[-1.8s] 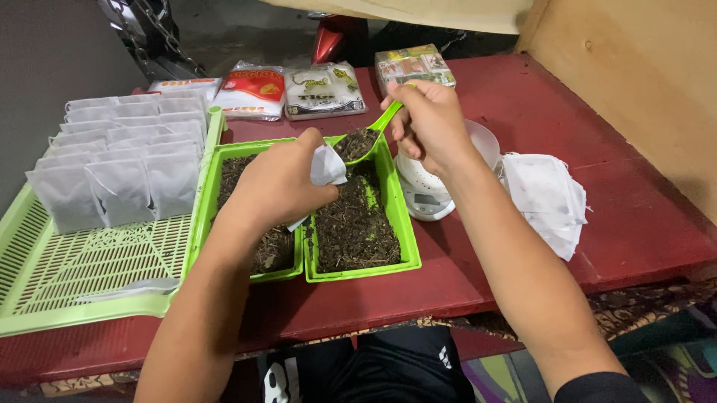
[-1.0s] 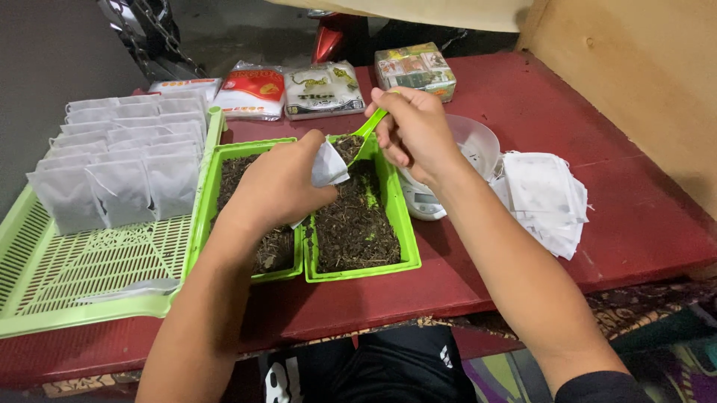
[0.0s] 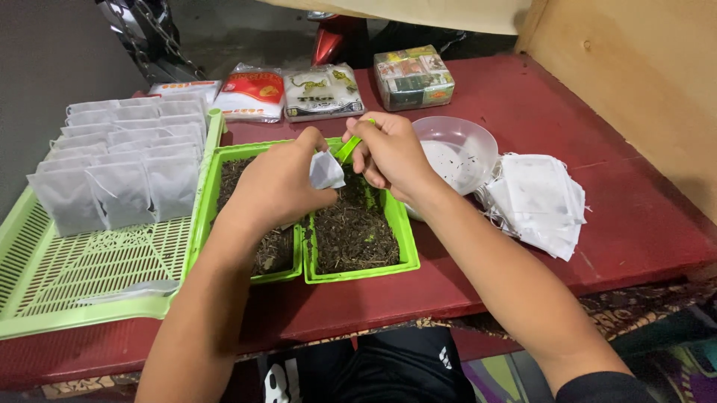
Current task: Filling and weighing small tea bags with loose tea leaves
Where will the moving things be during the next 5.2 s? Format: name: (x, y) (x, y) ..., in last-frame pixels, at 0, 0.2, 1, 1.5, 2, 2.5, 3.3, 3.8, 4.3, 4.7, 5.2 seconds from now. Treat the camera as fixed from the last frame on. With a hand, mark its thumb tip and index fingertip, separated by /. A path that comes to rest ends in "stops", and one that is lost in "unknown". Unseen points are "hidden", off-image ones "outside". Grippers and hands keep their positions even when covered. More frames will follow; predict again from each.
white drawstring tea bag: (325, 171) (324, 171) (321, 166) (320, 161) (318, 161) (320, 162) (322, 159) (321, 154) (310, 132) (291, 107) (303, 114)
green plastic spoon: (346, 150) (343, 150) (339, 148) (339, 145) (339, 145) (343, 147) (350, 142) (354, 137) (389, 115) (350, 204) (368, 216)
left hand: (331, 198)/(320, 155) (331, 194)/(319, 157) (321, 188)/(311, 165) (318, 189)/(307, 161) (317, 188)/(305, 161) (318, 190)/(303, 162) (321, 186)/(307, 162) (314, 179)/(307, 155) (322, 150)/(300, 137) (325, 124)/(285, 115) (351, 161)/(293, 111)
right hand: (352, 122)/(345, 134) (349, 124)/(341, 139) (350, 116)/(341, 131) (357, 110)/(348, 125) (357, 109)/(349, 126) (359, 108)/(355, 127) (367, 104)/(364, 119) (373, 101)/(370, 116) (420, 69)/(414, 90) (359, 163)/(355, 174) (349, 131)/(349, 119)

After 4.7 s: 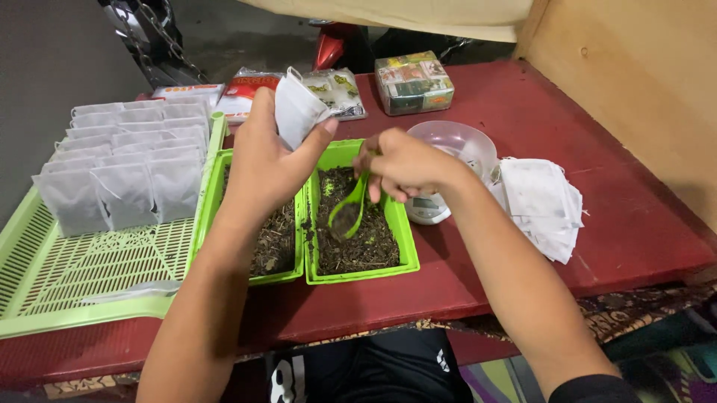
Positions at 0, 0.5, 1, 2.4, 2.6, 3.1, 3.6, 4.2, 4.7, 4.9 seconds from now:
white drawstring tea bag: (297, 110) (309, 116) (337, 115) (312, 116) (311, 113) (317, 109) (306, 99) (304, 102) (294, 103) (312, 116)
green plastic spoon: (354, 204) (370, 216) (370, 216) (370, 216) (370, 216) (370, 216) (370, 216) (370, 216) (370, 216) (367, 222)
left hand: (330, 126)/(291, 117) (356, 162)/(299, 113) (336, 142)/(323, 115) (350, 140)/(344, 112) (346, 144)/(342, 115) (341, 133)/(339, 114) (334, 124)/(335, 118) (341, 130)/(336, 123) (329, 118)/(332, 112) (339, 145)/(336, 124)
right hand: (362, 164)/(358, 176) (353, 133)/(353, 121) (369, 107)/(372, 108) (351, 117)/(353, 117) (351, 115)/(351, 119) (357, 112)/(355, 117) (344, 135)/(344, 142) (336, 143)/(342, 152) (344, 176)/(346, 174) (368, 210)/(374, 202)

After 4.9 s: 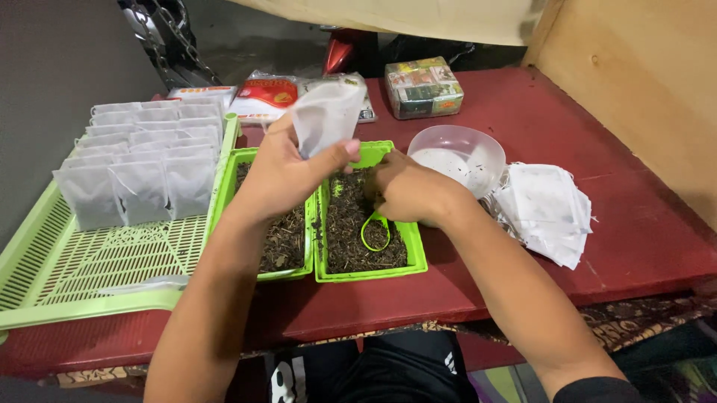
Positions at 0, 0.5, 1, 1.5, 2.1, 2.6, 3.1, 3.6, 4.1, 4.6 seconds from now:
white drawstring tea bag: (327, 118) (335, 129) (328, 122) (323, 124) (329, 138) (344, 145) (344, 145) (351, 146) (349, 139) (353, 140)
green plastic spoon: (376, 223) (376, 215) (360, 199) (383, 149) (404, 125) (393, 128) (372, 127) (372, 127) (376, 121) (381, 119)
left hand: (353, 146)/(350, 126) (344, 153)/(351, 115) (329, 145)/(334, 126) (316, 147)/(320, 113) (325, 160)/(330, 122) (339, 167)/(343, 129) (343, 168)/(345, 133) (344, 161)/(361, 124) (349, 158)/(358, 116) (354, 149)/(367, 131)
right hand: (377, 212)/(383, 204) (381, 196)/(376, 196) (357, 176)/(364, 172) (392, 117)/(389, 127) (419, 91)/(414, 103) (399, 97)/(395, 114) (368, 116)/(365, 119) (374, 110)/(372, 109) (385, 100)/(381, 103) (389, 97)/(384, 105)

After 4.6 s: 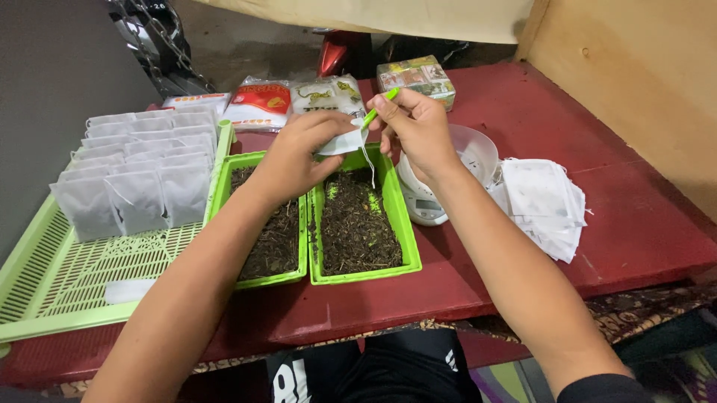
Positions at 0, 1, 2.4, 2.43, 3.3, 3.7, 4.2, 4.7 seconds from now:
white drawstring tea bag: (343, 141) (348, 153) (327, 124) (327, 125) (335, 139) (340, 133) stops
green plastic spoon: (369, 119) (382, 127) (370, 207) (371, 207) (377, 210) stops
left hand: (344, 150)/(357, 132) (344, 164)/(353, 147) (326, 140)/(329, 127) (325, 139)/(329, 127) (338, 130)/(345, 128) (338, 120)/(340, 135) (333, 117)/(327, 121) (346, 132)/(346, 124)
right hand: (377, 96)/(373, 105) (388, 88)/(390, 105) (374, 181)/(362, 181) (374, 181)/(365, 181) (352, 145)/(353, 117) (362, 121)/(368, 119) (354, 125)/(354, 122) (350, 120)/(355, 120)

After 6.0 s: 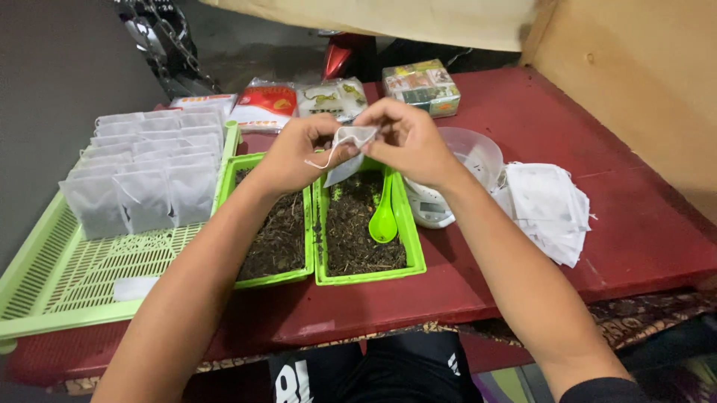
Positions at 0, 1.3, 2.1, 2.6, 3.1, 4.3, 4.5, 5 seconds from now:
white drawstring tea bag: (347, 153) (350, 156) (348, 148) (352, 157) (345, 160) (356, 121) (349, 110) (334, 108)
left hand: (359, 153)/(350, 150) (360, 163)/(360, 164) (354, 156)/(358, 157) (352, 162)/(361, 162) (356, 171)/(361, 168) (359, 150)/(357, 142) (351, 137)/(346, 130) (352, 134)/(342, 131)
right hand: (357, 155)/(356, 128) (359, 135)/(354, 119) (358, 132)/(354, 121) (359, 133)/(356, 108) (354, 139)/(351, 120) (375, 115)/(388, 78) (361, 135)/(365, 112) (360, 130)/(358, 123)

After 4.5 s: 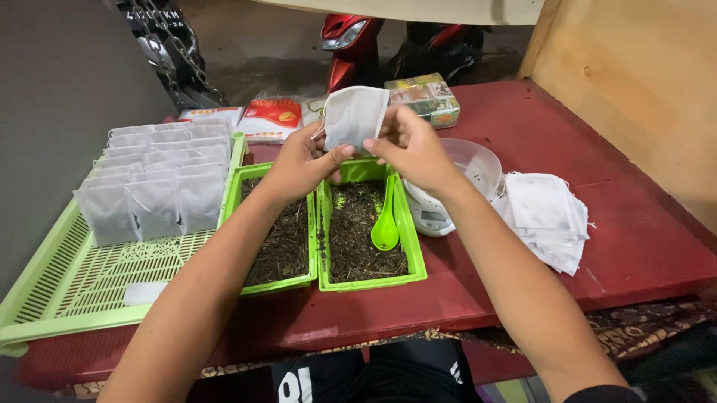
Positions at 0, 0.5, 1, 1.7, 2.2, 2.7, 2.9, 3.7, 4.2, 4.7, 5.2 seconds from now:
white drawstring tea bag: (354, 121) (340, 119) (347, 118) (350, 115) (350, 112) (352, 112) (350, 112) (355, 115) (357, 117) (350, 143) (354, 150)
left hand: (356, 146)/(351, 139) (357, 143)/(348, 141) (361, 147)/(352, 131) (359, 145)/(349, 131) (356, 138)/(347, 137) (357, 139)/(352, 133) (358, 139)/(352, 126) (358, 143)/(358, 122) (352, 123)/(355, 101) (341, 142)/(338, 139) (329, 142)/(325, 144)
right hand: (366, 144)/(370, 123) (365, 140)/(363, 133) (360, 145)/(362, 135) (359, 145)/(361, 133) (362, 143)/(363, 131) (362, 141)/(362, 132) (362, 143)/(362, 134) (367, 141)/(365, 112) (372, 136)/(370, 107) (372, 137)/(372, 135) (379, 131)/(382, 134)

